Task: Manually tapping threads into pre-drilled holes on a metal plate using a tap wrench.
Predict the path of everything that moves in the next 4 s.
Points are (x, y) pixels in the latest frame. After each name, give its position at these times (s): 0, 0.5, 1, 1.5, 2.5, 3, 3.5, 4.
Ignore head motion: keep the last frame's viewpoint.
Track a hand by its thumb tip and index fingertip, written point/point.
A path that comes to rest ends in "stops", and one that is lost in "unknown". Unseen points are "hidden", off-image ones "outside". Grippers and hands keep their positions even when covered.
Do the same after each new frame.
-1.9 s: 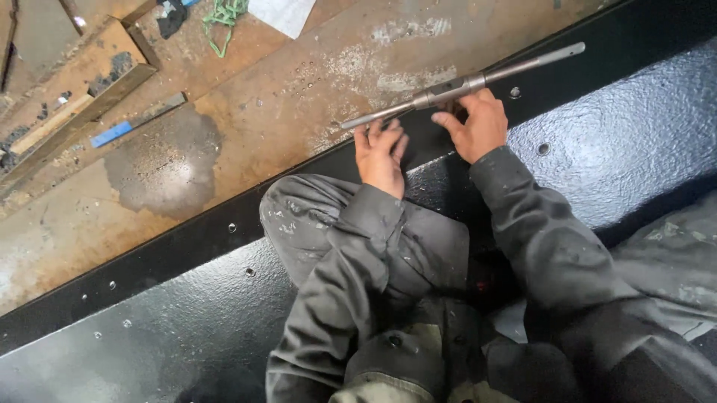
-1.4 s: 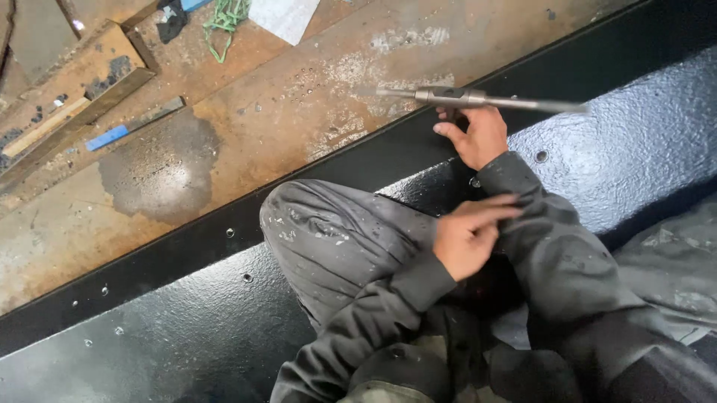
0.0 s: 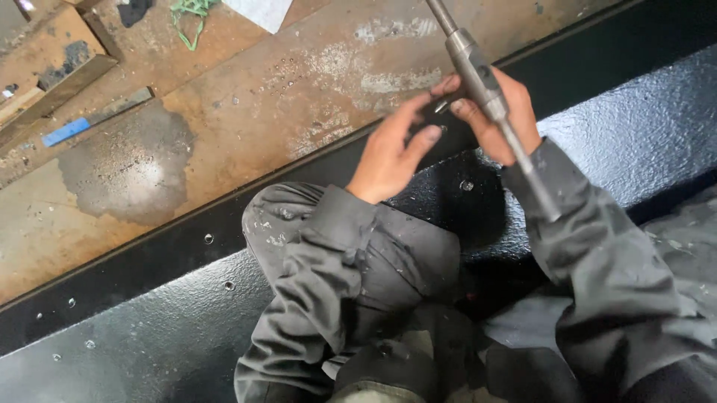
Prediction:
steel tap wrench with tap: (476, 74) (529, 183) (588, 229) (572, 95) (465, 94) (463, 102) (463, 98) (464, 111)
left hand: (430, 130)/(420, 98) (504, 210)/(487, 175) (537, 249)/(528, 226) (423, 106)/(411, 70) (417, 132)/(416, 120) (451, 130)/(449, 114) (470, 129)/(469, 119) (468, 133)/(468, 119)
right hand: (453, 110)/(451, 93) (505, 194)/(500, 160) (549, 238)/(567, 205) (543, 119)/(559, 107) (471, 115)/(473, 88) (469, 118)/(472, 94) (459, 113)/(471, 94) (470, 119)/(457, 86)

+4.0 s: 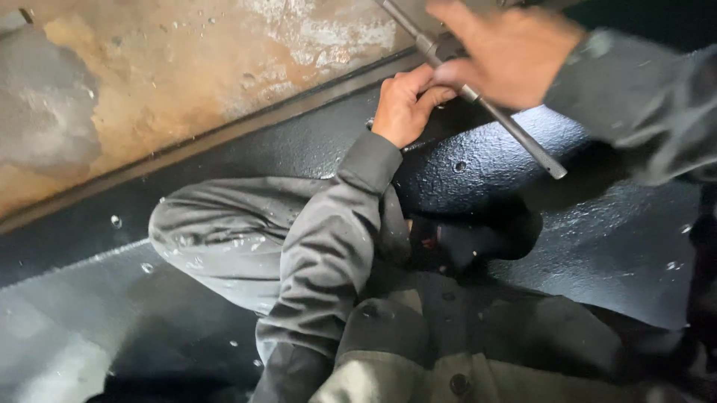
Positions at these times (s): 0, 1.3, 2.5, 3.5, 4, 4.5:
left hand: (448, 91)/(450, 74) (448, 90)/(451, 81) (454, 82)/(459, 68) (459, 79)/(460, 59) (405, 117)/(407, 92) (414, 99)/(415, 77)
right hand: (451, 79)/(439, 30) (430, 66)/(481, 55) (462, 64)/(435, 21) (470, 48)/(490, 3) (395, 175)/(374, 135) unknown

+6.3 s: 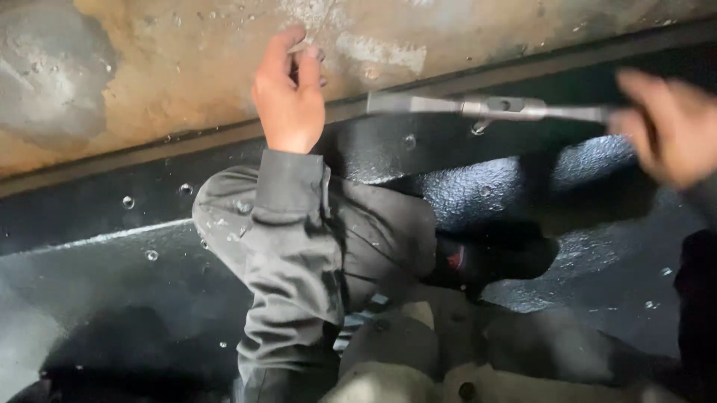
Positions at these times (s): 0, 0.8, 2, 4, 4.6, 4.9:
steel tap wrench with tap: (504, 107) (508, 104) hidden (503, 55) (496, 84) (509, 106)
left hand: (311, 50)/(303, 31) (321, 53)/(316, 37) (286, 65)/(285, 50) (474, 137)/(467, 68) (435, 64)/(430, 52) (456, 79)/(454, 59)
right hand: (623, 116)/(635, 92) (589, 19)/(588, 21) unknown

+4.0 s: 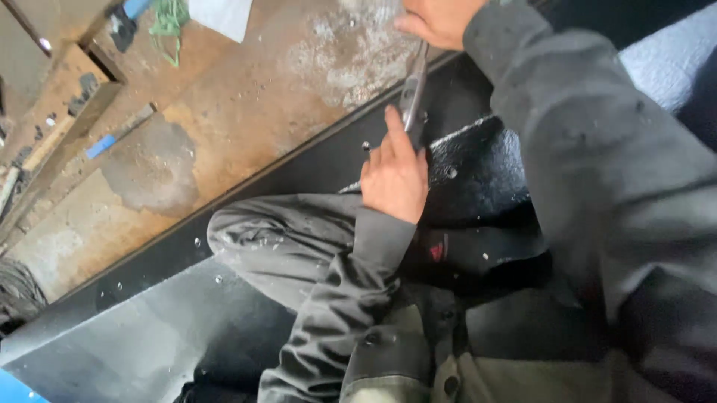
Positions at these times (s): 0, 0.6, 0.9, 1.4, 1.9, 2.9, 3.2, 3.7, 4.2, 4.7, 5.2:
steel tap wrench with tap: (412, 92) (429, 111) (445, 125) (456, 165) (423, 125) (434, 139) (437, 117) (453, 135) (429, 137) (448, 113) (436, 94)
left hand: (423, 160)/(384, 114) (379, 113)/(368, 107) (391, 121)/(378, 108) (492, 78)/(496, 63) (389, 146)/(372, 126) (396, 84)/(380, 80) (408, 71)/(395, 77) (454, 214)/(426, 200) unknown

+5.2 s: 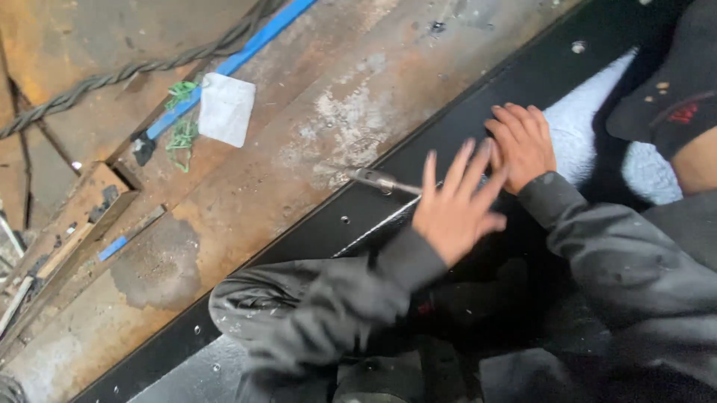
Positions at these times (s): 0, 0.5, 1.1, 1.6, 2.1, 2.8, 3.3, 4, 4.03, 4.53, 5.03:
steel tap wrench with tap: (379, 180) (376, 184) (378, 180) (380, 174) (369, 193) (378, 185) (386, 179) (393, 167) (395, 167) (378, 155) (389, 161)
left hand: (496, 219)/(495, 162) (338, 167)/(321, 145) (454, 99)/(446, 60) (406, 273)/(397, 212) (377, 101)/(361, 82) (484, 119)/(483, 71) (330, 197)/(322, 206) (384, 178)/(382, 155) (375, 168)/(368, 143) (394, 232)/(401, 208) (358, 186)/(342, 146)
right hand: (487, 150)/(487, 126) (498, 147)/(496, 129) (496, 150)/(495, 130) (500, 149)/(499, 130) (506, 152)/(504, 132) (504, 156)/(504, 136) (507, 152)/(505, 136) (381, 181)/(381, 167) (380, 180)/(383, 167) (380, 175)/(384, 167) (380, 181)/(386, 173)

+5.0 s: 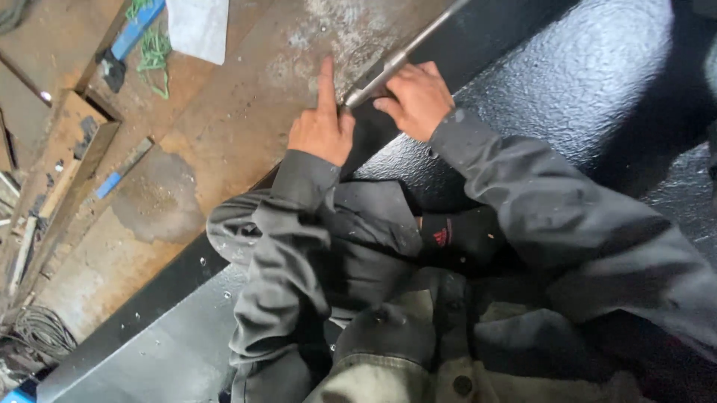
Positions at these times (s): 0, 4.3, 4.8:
steel tap wrench with tap: (384, 74) outside outside
left hand: (349, 110)/(324, 58) (256, 254)/(242, 256) (428, 6)/outside
right hand: (376, 103)/(383, 92) outside outside

